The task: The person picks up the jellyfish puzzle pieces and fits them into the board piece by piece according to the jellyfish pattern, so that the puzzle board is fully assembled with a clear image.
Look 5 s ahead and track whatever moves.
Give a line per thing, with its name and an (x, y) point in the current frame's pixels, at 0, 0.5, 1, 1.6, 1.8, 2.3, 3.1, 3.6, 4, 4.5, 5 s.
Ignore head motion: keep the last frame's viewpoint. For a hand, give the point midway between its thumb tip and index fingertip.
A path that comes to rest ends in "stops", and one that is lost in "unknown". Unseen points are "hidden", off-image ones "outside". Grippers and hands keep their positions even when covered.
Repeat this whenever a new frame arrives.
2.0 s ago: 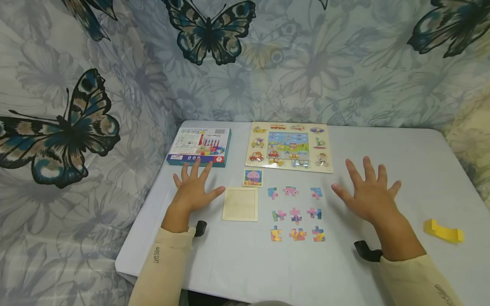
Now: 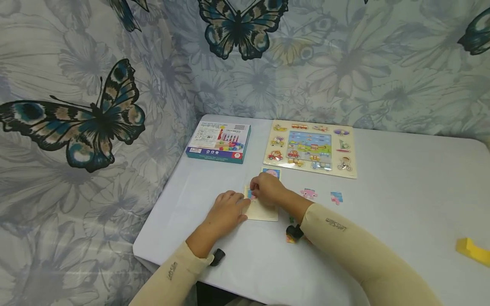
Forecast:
pink jellyfish head puzzle piece: (309, 194) (309, 194) (309, 193) (284, 188) (263, 189) (259, 192) stops
blue and pink corner puzzle piece: (337, 198) (337, 198) (337, 198) (337, 198) (337, 198) (337, 198) (337, 196) (337, 195) (320, 193) (270, 191) (271, 193)
left hand: (255, 211) (254, 207) (257, 206) (256, 206) (256, 205) (257, 201) (257, 202) (259, 202) (260, 204) (264, 204) (265, 206)
right hand: (259, 193) (259, 188) (313, 193) (293, 188) (273, 189) (266, 192) (298, 187) (339, 199) (326, 193) (277, 190) (276, 191)

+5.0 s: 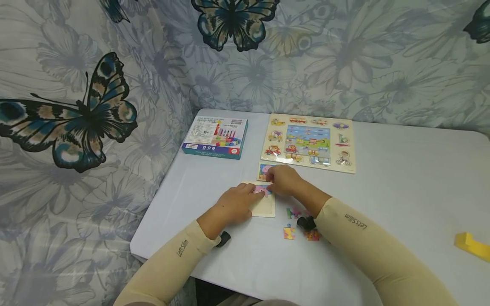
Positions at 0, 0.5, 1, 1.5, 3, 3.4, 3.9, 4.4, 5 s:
green and pink puzzle piece: (292, 212) (292, 212) (292, 214) (254, 199) (250, 197) (250, 197) (250, 197) hidden hidden
pink center puzzle piece: (311, 215) (311, 215) (311, 215) (311, 215) (311, 215) (311, 213) (295, 202) (253, 193) (255, 197)
left hand: (263, 202) (263, 201) (250, 202) (247, 208) (250, 206) (253, 207) (255, 210) stops
right hand: (275, 187) (278, 190) (296, 216) (261, 197) (278, 200) (316, 215) (300, 202) (264, 193) (265, 193)

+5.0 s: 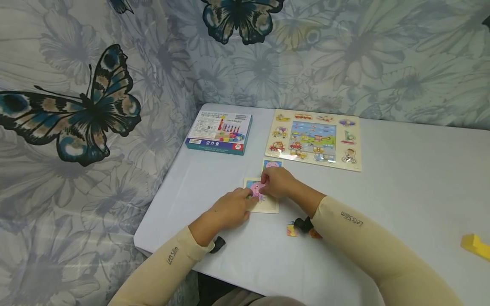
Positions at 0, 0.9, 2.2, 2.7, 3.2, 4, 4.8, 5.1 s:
yellow corner puzzle piece: (291, 229) (291, 229) (291, 229) (291, 229) (291, 229) (291, 227) (249, 201) (251, 203)
left hand: (261, 206) (260, 208) (264, 202) (265, 204) (266, 204) (256, 204) (246, 219) (250, 215)
right hand: (268, 190) (320, 204) (276, 193) (276, 195) (280, 193) (296, 230) (257, 199) (257, 200)

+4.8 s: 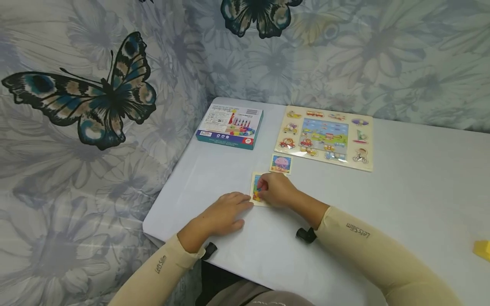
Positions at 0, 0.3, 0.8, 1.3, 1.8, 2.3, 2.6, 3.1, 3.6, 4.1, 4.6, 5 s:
orange and pink puzzle piece: (323, 229) (323, 229) (323, 229) (323, 229) (323, 229) (323, 229) (323, 229) (322, 228) (300, 215) (267, 198) stops
left hand: (255, 213) (258, 210) (258, 209) (259, 209) (261, 207) stops
right hand: (266, 194) (266, 195) (267, 194) (268, 186) (270, 185) (269, 187) (295, 195) (333, 229) (309, 217) (275, 199) (279, 197) (303, 202)

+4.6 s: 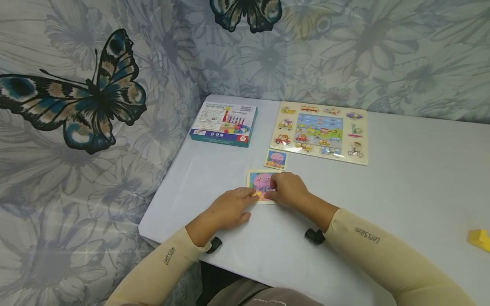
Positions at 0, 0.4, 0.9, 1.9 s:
blue and yellow corner puzzle piece: hidden hidden (344, 225) (273, 193)
left hand: (261, 206) (261, 207) (279, 194) (278, 192)
right hand: (276, 195) (300, 199) (348, 230) (282, 193)

